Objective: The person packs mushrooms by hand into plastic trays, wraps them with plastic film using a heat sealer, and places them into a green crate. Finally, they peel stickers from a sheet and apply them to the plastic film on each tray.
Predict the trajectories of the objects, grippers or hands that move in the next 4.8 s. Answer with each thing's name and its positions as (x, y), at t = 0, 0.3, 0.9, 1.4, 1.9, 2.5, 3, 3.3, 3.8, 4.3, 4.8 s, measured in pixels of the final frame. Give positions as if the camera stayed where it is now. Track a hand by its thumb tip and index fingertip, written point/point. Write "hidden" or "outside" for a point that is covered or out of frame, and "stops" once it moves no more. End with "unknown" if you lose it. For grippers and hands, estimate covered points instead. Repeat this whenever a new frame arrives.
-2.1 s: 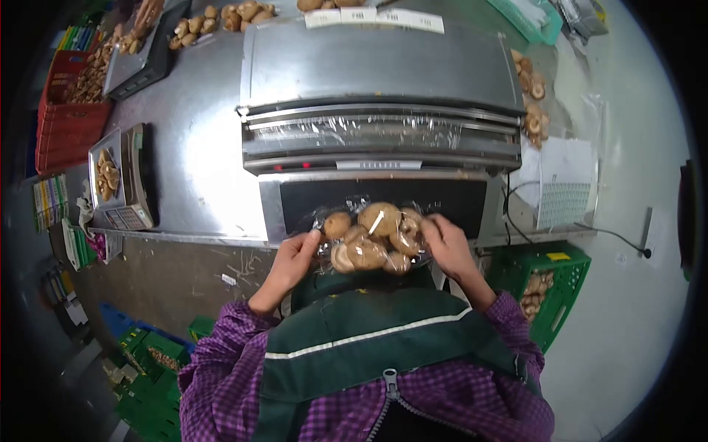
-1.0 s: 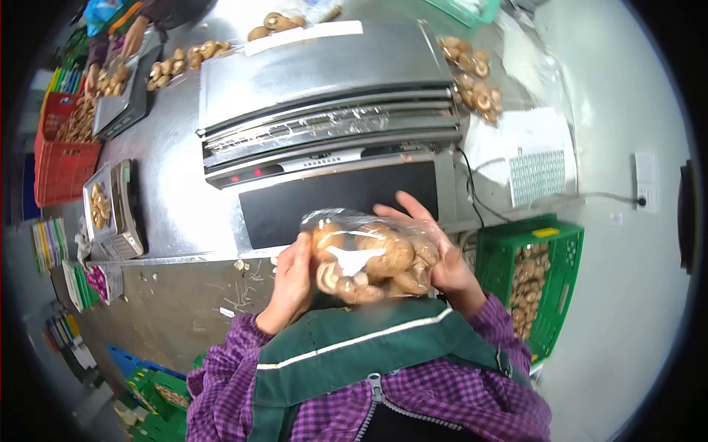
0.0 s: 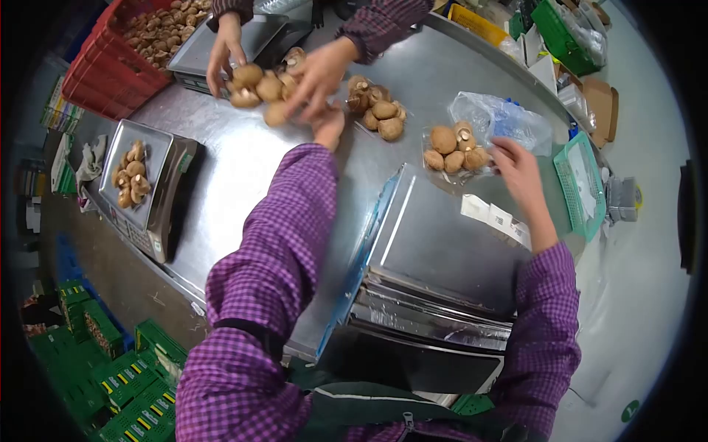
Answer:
clear tray of mushrooms: (375, 107) (375, 107) (403, 115) (512, 248) (502, 310) (502, 310) (496, 334) (439, 383) (413, 412) outside outside
clear plastic wrapping film: (426, 322) (426, 322) (426, 322) (426, 322) (444, 310) (494, 348) (450, 318) (437, 317) (436, 309) stops
left hand: (340, 105)/(329, 105) (343, 124)/(324, 118) (363, 127)/(361, 118) (452, 244)/(465, 197) (391, 314)/(390, 296) (445, 399)/(457, 392) (475, 282)/(463, 289) (414, 341)/(409, 353) (351, 382)/(353, 389) outside/(422, 434) outside/(394, 436)
right hand: (496, 153)/(493, 147) (417, 122)/(414, 126) (446, 129)/(446, 122) (532, 249)/(528, 233) (519, 338)/(527, 333) (587, 374)/(585, 366) (526, 296)/(508, 299) (469, 361)/(459, 364) (464, 394)/(459, 391) (427, 408)/(410, 403) (434, 395)/(408, 391)

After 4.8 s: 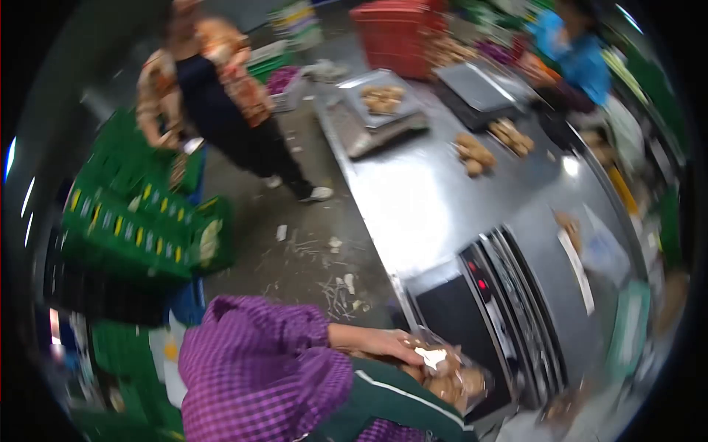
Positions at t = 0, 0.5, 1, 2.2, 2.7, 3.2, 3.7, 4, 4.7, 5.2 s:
clear tray of mushrooms: (445, 370) (534, 385) (574, 426) hidden hidden hidden hidden hidden hidden hidden
clear tray of mushrooms: (473, 154) (473, 154) (473, 154) (472, 158) (516, 160) (532, 184) hidden hidden hidden hidden
clear tray of mushrooms: (569, 230) (569, 230) (569, 230) (569, 230) (569, 230) (569, 230) (569, 230) (564, 232) (558, 245) (557, 242)
left hand: (421, 360)/(430, 360) (498, 386)/(505, 371) (461, 341)/(463, 336) (447, 144)/(449, 141) (507, 171)/(524, 178) (508, 173)/(512, 170) (498, 198)/(502, 195) (485, 203)/(485, 200) (504, 186)/(507, 181) (480, 192)/(481, 189)
right hand: (475, 358)/(457, 343) (548, 407)/(551, 397) (560, 439)/(567, 437) (486, 172)/(482, 175) (536, 188)/(533, 185) (549, 213)/(547, 214) (589, 240)/(587, 240) (586, 230)/(584, 232) (580, 256)/(579, 254) (578, 249)/(575, 251)

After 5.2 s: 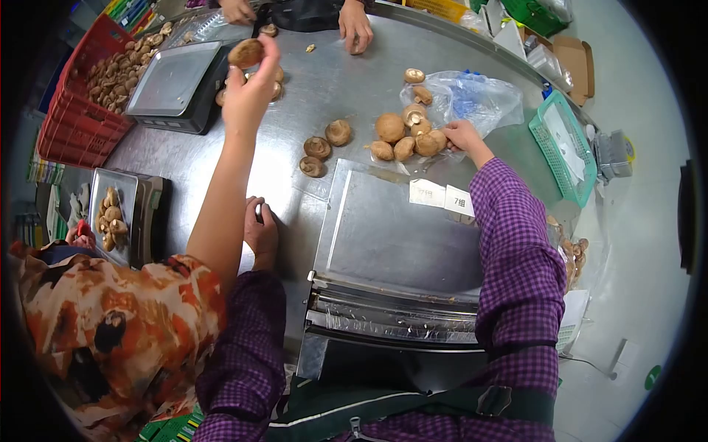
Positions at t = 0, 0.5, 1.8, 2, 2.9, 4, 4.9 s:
clear tray of mushrooms: (408, 136) (416, 140) (416, 148) (418, 139) (430, 237) (432, 253) (438, 254)
clear plastic wrapping film: (389, 314) (389, 314) (389, 314) (389, 314) (389, 314) (389, 314) (419, 314)
left hand: (266, 202)/(263, 197) (265, 215)/(259, 207) (396, 137)/(392, 143) (394, 127)/(393, 127) (378, 248)/(378, 222) (413, 306)/(420, 220) (340, 309)/(328, 284)
right hand: (444, 129)/(441, 133) (449, 151)/(455, 154) (460, 155)/(458, 161) (464, 148)/(460, 154) (503, 251)/(507, 237) (472, 259)/(475, 239) (513, 328)/(519, 327)

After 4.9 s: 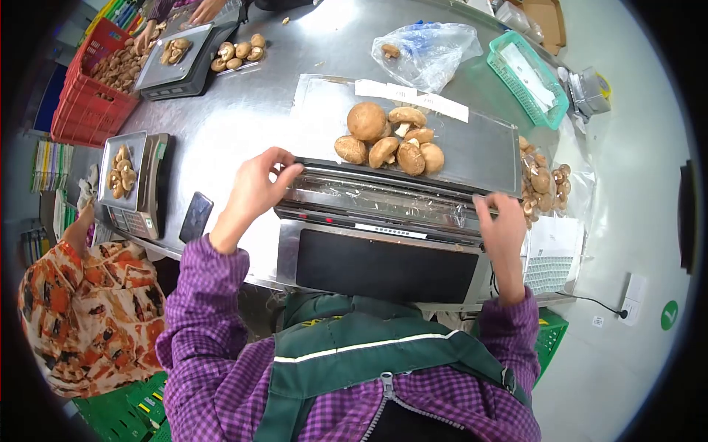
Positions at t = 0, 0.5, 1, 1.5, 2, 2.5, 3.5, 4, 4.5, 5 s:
clear tray of mushrooms: (388, 139) (388, 139) (388, 139) (390, 178) (373, 285) (366, 308) (431, 346) (586, 202) (539, 160) hidden
clear plastic wrapping film: (384, 200) (377, 213) (384, 102) (388, 200) (394, 195) stops
left hand: (302, 174)/(292, 157) (301, 223)/(294, 194) (323, 33)/(337, 35) (347, 130)/(355, 148) (336, 257)/(346, 278) (312, 295)/(313, 306) (393, 339)/(400, 335) (435, 303)/(436, 291) (252, 155)/(256, 147) (227, 102)/(230, 101)
right hand: (477, 200)/(484, 202) (460, 224)/(459, 219) (471, 66)/(461, 55) (448, 155)/(435, 165) (419, 279)/(412, 285) (432, 308)/(431, 305) (495, 349)/(476, 324) (599, 222)/(591, 210) (556, 135)/(565, 132) (273, 56)/(281, 49)

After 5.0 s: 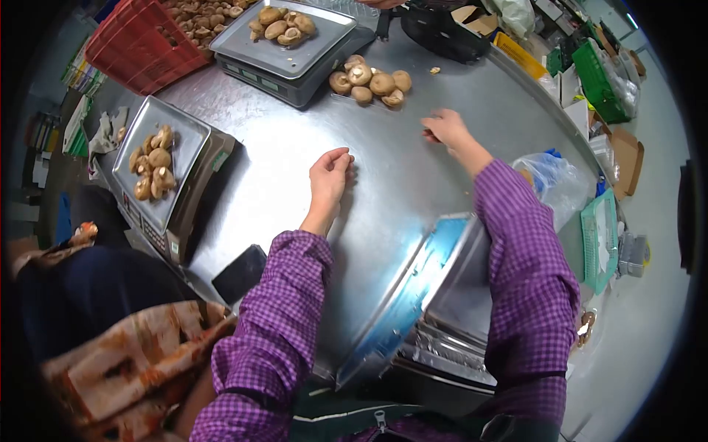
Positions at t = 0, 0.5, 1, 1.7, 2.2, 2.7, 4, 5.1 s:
clear tray of mushrooms: (371, 83) (396, 118) (474, 158) (523, 318) (523, 318) (523, 318) (391, 405) (505, 406)
clear plastic wrapping film: (442, 348) (442, 348) (442, 348) (442, 348) (471, 362) (516, 284) (474, 340) hidden
left hand: (347, 156)/(349, 152) (359, 122)/(343, 105) (445, 177)/(431, 111) (490, 349)/(498, 308) (434, 391)/(438, 357) (538, 263)/(520, 260) (358, 397)/(355, 403) (519, 435)/(515, 427)
right hand: (423, 122)/(429, 114) (425, 146)/(428, 141) (512, 199)/(510, 191) (539, 368)/(544, 358) (529, 396)/(527, 393) (578, 314)/(583, 291) (446, 424)/(446, 420) (546, 400)/(554, 402)

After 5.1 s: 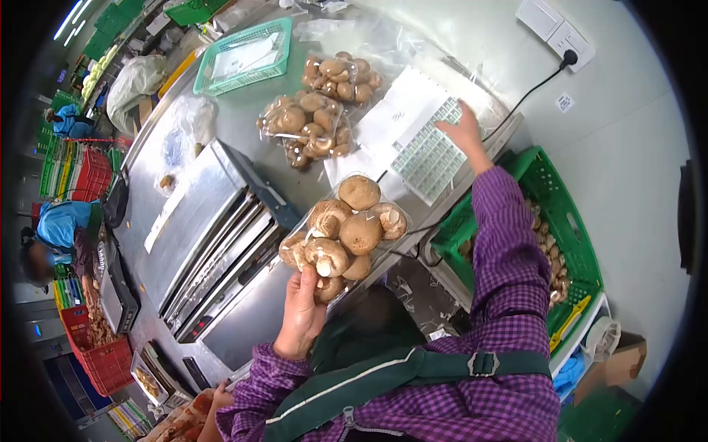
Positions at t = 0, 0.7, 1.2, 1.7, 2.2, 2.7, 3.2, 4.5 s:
clear tray of mushrooms: (343, 234) (368, 151) (373, 157) stops
sheet of stickers: (420, 135) (503, 149) (455, 307) (430, 330) (440, 301) (431, 292) (448, 308) (437, 357)
left hand: (302, 267)/(323, 253) (396, 198)/(369, 169) (431, 319)/(442, 297) (414, 350)/(420, 329) (421, 331)/(418, 307) (403, 322)/(400, 310) (408, 334)/(382, 301) (377, 359)/(376, 359)
right hand: (438, 122)/(459, 101) (566, 168)/(564, 162) (459, 305)/(465, 285) (428, 333)/(432, 325) (493, 285)/(492, 280) (493, 217)/(497, 214) (507, 286)/(505, 276) (505, 341)/(506, 333)

